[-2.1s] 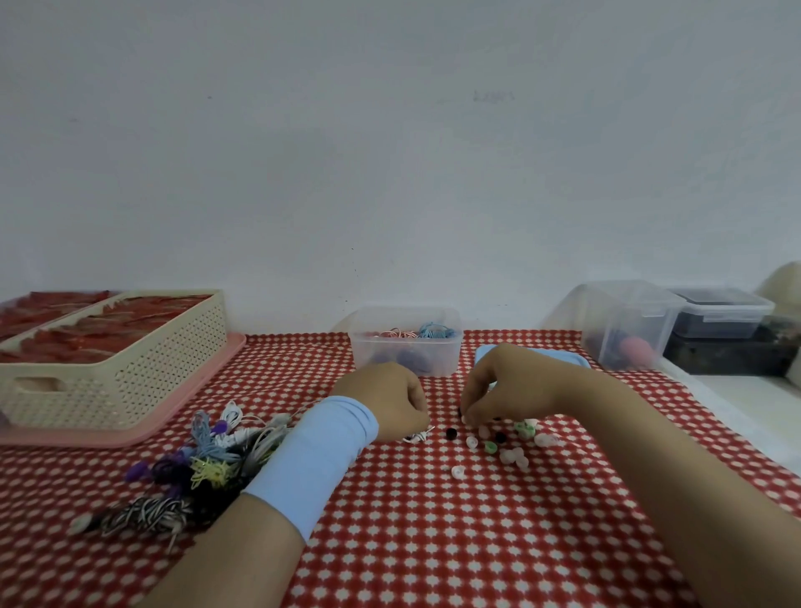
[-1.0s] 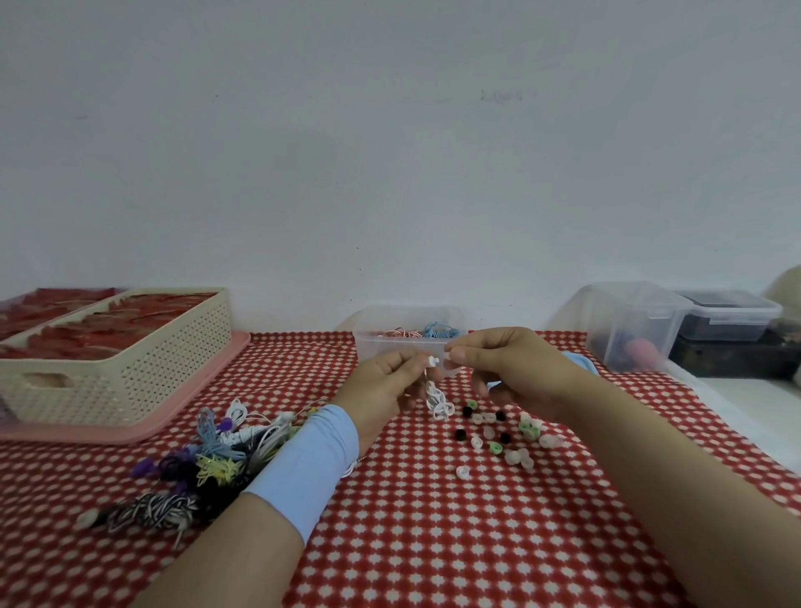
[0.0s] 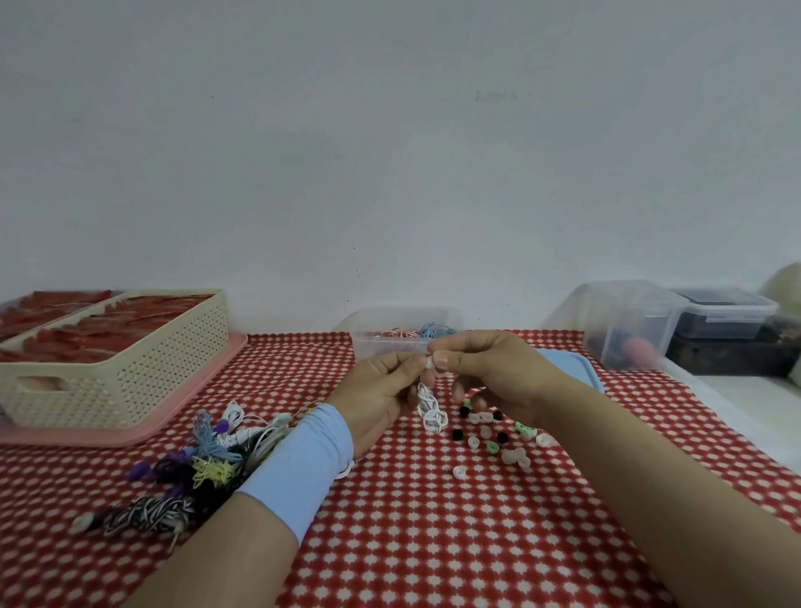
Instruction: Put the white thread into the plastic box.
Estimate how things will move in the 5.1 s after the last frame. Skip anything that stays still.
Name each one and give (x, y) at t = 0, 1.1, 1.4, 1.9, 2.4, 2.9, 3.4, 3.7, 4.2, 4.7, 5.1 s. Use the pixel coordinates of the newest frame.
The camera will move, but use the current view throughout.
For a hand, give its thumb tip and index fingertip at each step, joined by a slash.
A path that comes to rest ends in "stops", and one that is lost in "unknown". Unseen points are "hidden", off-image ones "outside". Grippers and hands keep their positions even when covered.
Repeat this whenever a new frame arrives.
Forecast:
white wired earphones: (431, 409) (423, 407) (423, 411) (426, 414) (426, 414) (422, 392) (417, 306) (418, 313) hidden hidden hidden
left hand: (428, 358)/(438, 373) (430, 367)/(437, 366) (436, 373)/(444, 372) (436, 376)/(446, 379) (433, 377)/(441, 378) (424, 351)/(426, 352) (413, 287)/(415, 281) (406, 315)/(405, 310) (383, 320)/(391, 322) (269, 414)/(274, 412) (262, 417)/(262, 415)
right hand: (433, 362)/(425, 359) (435, 366)/(431, 363) (444, 365)/(427, 370) (444, 372)/(430, 376) (438, 370)/(427, 375) (433, 384)/(427, 383) (421, 317)/(426, 308) (437, 309)/(426, 303) (423, 304)/(407, 303) (290, 393)/(287, 399) (268, 412)/(274, 410)

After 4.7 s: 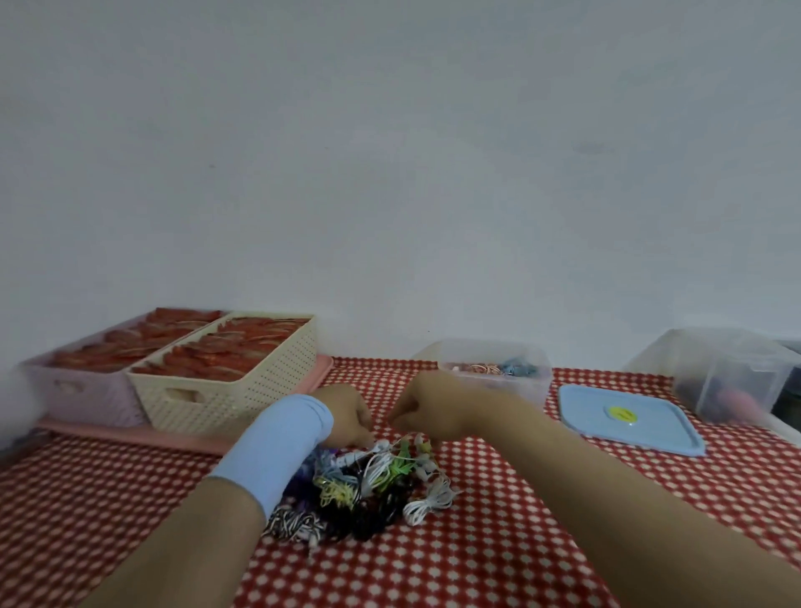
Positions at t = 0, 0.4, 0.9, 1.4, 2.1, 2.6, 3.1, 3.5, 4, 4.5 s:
white wired earphones: hidden hidden (363, 407) (349, 415) (414, 360) (520, 427) (509, 454) (531, 470) (510, 438) (518, 440)
left hand: (372, 440)/(374, 436) (368, 442)/(367, 440) (362, 410)/(366, 390) (362, 376)/(361, 389) (409, 359)/(409, 334) (502, 419)/(495, 431) (498, 421)/(507, 408) (544, 450)/(547, 444) (521, 396)/(538, 409) (524, 397)/(539, 399)
right hand: (393, 421)/(387, 426) (373, 438)/(375, 435) (372, 404)/(366, 383) (357, 408)/(365, 403) (423, 351)/(422, 388) (553, 431)/(542, 435) (566, 458)/(562, 453) (559, 449)/(557, 450) (540, 404)/(533, 410) (539, 393)/(525, 401)

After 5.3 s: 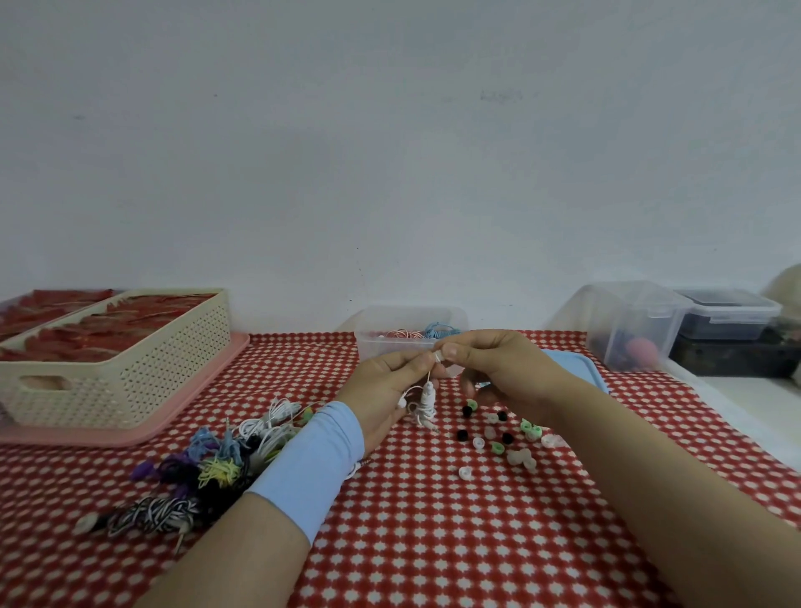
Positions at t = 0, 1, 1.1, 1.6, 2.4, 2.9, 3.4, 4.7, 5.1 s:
white wired earphones: (427, 401) (428, 409) (430, 412) (431, 417) (438, 409) (453, 414) (456, 415) (434, 410) (433, 408)
left hand: (432, 356)/(445, 361) (435, 361)/(446, 370) (439, 363)/(451, 372) (441, 369)/(450, 377) (437, 363)/(444, 367) (432, 414)/(437, 407) (452, 397)/(448, 393) (447, 371)/(449, 360) (440, 365)/(446, 359)
right hand: (443, 351)/(431, 354) (452, 349)/(437, 356) (449, 362)/(436, 368) (450, 367)/(435, 373) (442, 365)/(439, 358) (479, 388)/(473, 385) (485, 392)/(478, 393) (446, 362)/(437, 365) (445, 359)/(437, 363)

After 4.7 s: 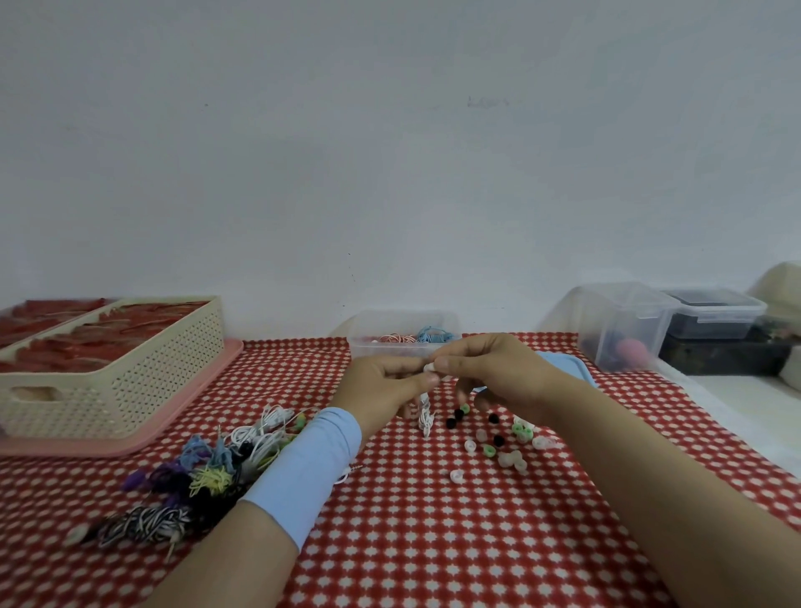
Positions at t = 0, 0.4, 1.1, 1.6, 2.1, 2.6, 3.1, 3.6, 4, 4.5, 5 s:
white wired earphones: (425, 414) (424, 412) (428, 425) (428, 424) (429, 423) (429, 420) (431, 429) (423, 427) (421, 372) (414, 318) (418, 340)
left hand: (437, 375)/(440, 363) (431, 369)/(436, 363) (429, 373)/(437, 374) (427, 375)/(430, 372) (424, 371)/(428, 369) (426, 373)/(433, 370) (428, 375)/(439, 372) (422, 376)/(432, 375) (410, 344)/(413, 325) (393, 309)/(396, 294) (403, 333)/(404, 337)
right hand: (436, 366)/(427, 369) (435, 363)/(428, 367) (435, 368)/(425, 370) (435, 372)/(429, 368) (431, 374)/(426, 362) (438, 357)/(424, 364) (436, 367)/(424, 374) (426, 369)/(417, 374) (411, 392)/(412, 389) (430, 328)/(426, 336) (432, 338)/(428, 334)

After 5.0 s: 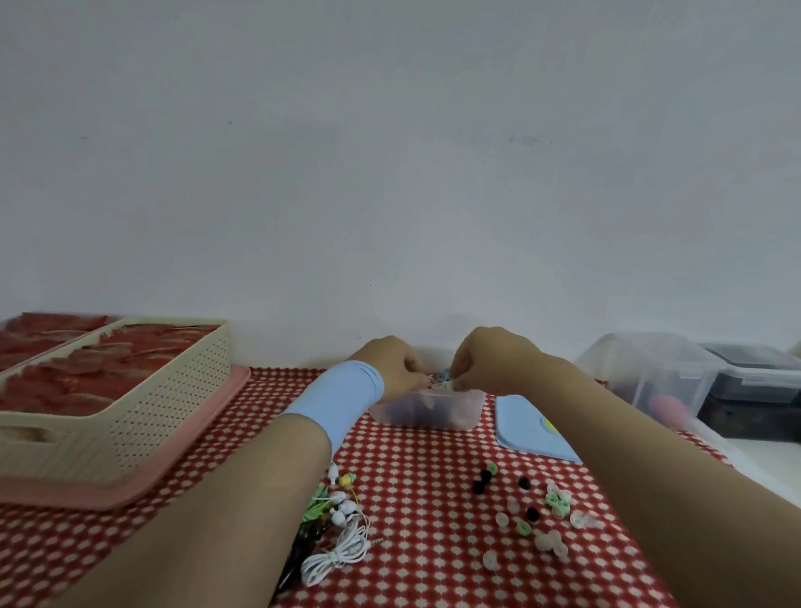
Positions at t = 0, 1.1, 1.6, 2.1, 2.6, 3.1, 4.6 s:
white wired earphones: hidden (262, 483) (272, 424) (328, 336) (423, 455) (455, 486) (431, 479)
left hand: (425, 378)/(426, 382) (273, 479)/(238, 501) (279, 400)/(290, 394) (325, 351)/(325, 333) (412, 442)/(423, 435) (448, 431)/(469, 436) (457, 415)/(466, 411)
right hand: (455, 383)/(451, 378) (293, 451)/(279, 445) (298, 417)/(300, 407) (343, 375)/(330, 389) (467, 457)/(458, 455) (489, 451)/(477, 447) (471, 416)/(460, 420)

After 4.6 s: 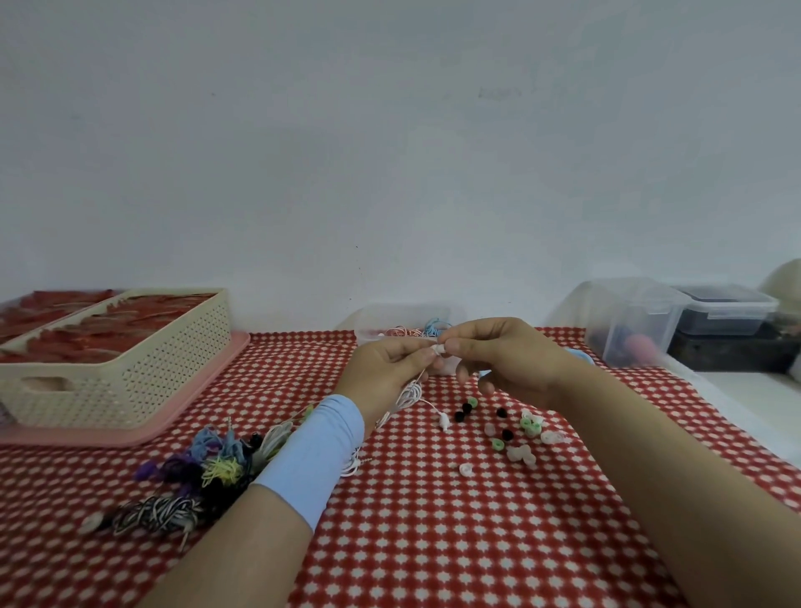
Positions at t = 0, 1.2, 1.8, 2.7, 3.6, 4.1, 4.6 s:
white wired earphones: (408, 396) (414, 406) (419, 418) (427, 421) (434, 421) (450, 422) (413, 398)
left hand: (435, 349)/(443, 344) (435, 357)/(441, 363) (442, 362)/(452, 364) (440, 363)/(452, 363) (424, 374)/(430, 364) (457, 407)/(467, 404) (419, 363)/(435, 353)
right hand: (447, 349)/(436, 352) (440, 358)/(439, 355) (446, 364)/(430, 361) (446, 361)/(431, 359) (492, 414)/(488, 416) (506, 438)/(500, 438) (454, 375)/(445, 381)

